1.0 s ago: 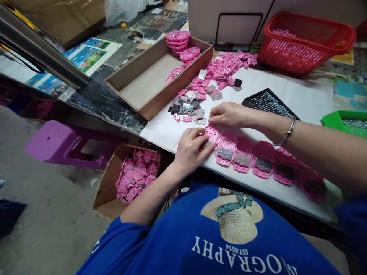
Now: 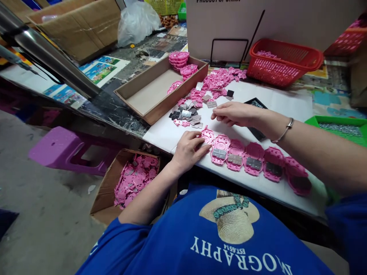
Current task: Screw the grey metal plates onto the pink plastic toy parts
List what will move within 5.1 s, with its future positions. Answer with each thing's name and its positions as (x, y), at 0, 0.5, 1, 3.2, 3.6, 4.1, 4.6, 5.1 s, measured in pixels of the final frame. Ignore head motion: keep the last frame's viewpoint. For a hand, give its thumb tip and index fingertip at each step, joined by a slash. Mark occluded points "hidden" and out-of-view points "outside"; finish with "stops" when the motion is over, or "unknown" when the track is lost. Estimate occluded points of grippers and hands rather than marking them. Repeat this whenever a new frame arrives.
left hand: (210, 146)/(207, 142) (226, 166)/(222, 150) (220, 142)/(219, 132) (223, 159)/(222, 150) (223, 159)/(222, 152) (240, 135)/(237, 126) (243, 137)/(236, 137) (241, 135)/(234, 137)
right hand: (207, 114)/(213, 120) (217, 121)/(216, 126) (218, 120)/(210, 122) (215, 128)/(220, 133) (229, 120)/(223, 122) (231, 121)/(223, 119) (233, 127)/(227, 126) (234, 126)/(223, 126)

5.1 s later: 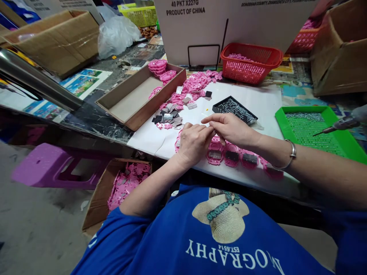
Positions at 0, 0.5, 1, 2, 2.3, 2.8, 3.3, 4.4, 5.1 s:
left hand: (215, 131)/(211, 134) (206, 125)/(208, 128) (206, 121)/(209, 129) (221, 164)/(219, 153) (220, 165)/(219, 154) (223, 162)/(222, 150) (227, 136)/(227, 128) (237, 165)/(234, 156) (237, 165)/(234, 156)
right hand: (209, 124)/(200, 125) (213, 113)/(207, 115) (206, 120)/(208, 123) (210, 134)/(212, 137) (209, 135)/(214, 135) (226, 118)/(216, 123) (237, 120)/(234, 131) (229, 128)/(228, 131) (224, 133)/(226, 134)

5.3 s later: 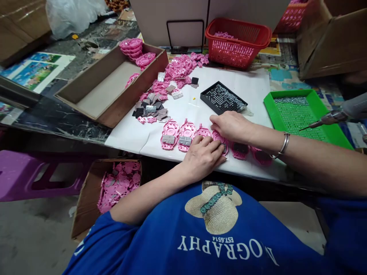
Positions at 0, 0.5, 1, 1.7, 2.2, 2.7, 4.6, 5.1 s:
left hand: (227, 156)/(224, 147) (217, 131)/(218, 130) (226, 127)/(219, 132) (227, 157)/(225, 147) stops
right hand: (212, 126)/(213, 124) (214, 115)/(216, 123) (218, 124)/(216, 126) (218, 123)/(217, 126) (213, 126)/(216, 126) (234, 116)/(230, 117) (251, 164)/(249, 168) (248, 163)/(244, 167)

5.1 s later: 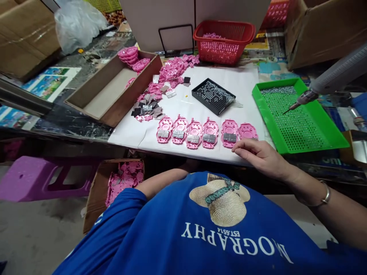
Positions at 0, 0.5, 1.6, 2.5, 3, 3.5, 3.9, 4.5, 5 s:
right hand: (235, 150)/(233, 154) (242, 146)/(240, 149) (224, 132)/(224, 135) (233, 121)/(231, 122) (228, 115)/(229, 120) (224, 116)/(229, 119) (232, 105)/(236, 109) (238, 107)/(235, 115) (242, 114)/(237, 118)

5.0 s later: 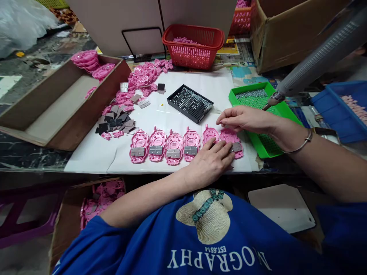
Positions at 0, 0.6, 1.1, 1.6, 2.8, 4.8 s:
left hand: (230, 164)/(235, 153) (230, 165)/(234, 154) (230, 165)/(234, 154) (231, 164)/(234, 153) (122, 143)/(127, 132) unknown
right hand: (221, 122)/(217, 126) (222, 127)/(224, 132) (217, 129)/(221, 130) (216, 126)/(222, 127) (181, 7)/(184, 17) (133, 66)/(135, 67)

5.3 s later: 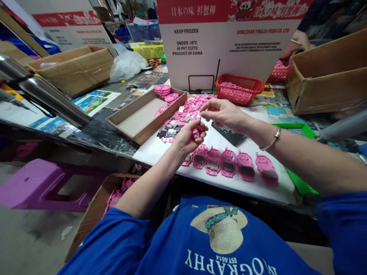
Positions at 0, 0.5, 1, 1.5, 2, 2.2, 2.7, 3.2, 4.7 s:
handful of small pink plastic pieces: (196, 133) (209, 163) (220, 168) hidden hidden hidden hidden hidden hidden
small pink plastic clip: hidden hidden (239, 164) (250, 172) (239, 165) (227, 162) (194, 145) (190, 136) (186, 142)
left hand: (203, 115)/(203, 125) (226, 161)/(220, 166) (238, 170)/(231, 175) (250, 172)/(242, 177) (242, 164)/(235, 169) (231, 162)/(227, 168) (184, 159)/(186, 150) (184, 160)/(185, 155) (184, 159)/(186, 158)
right hand: (200, 113)/(201, 115) (219, 150)/(217, 153) (245, 169)/(240, 159) (254, 175)/(249, 171) (236, 169)/(240, 164) (229, 166)/(226, 163) (197, 148)/(196, 149) (191, 139)/(191, 140) (190, 139)/(187, 144)

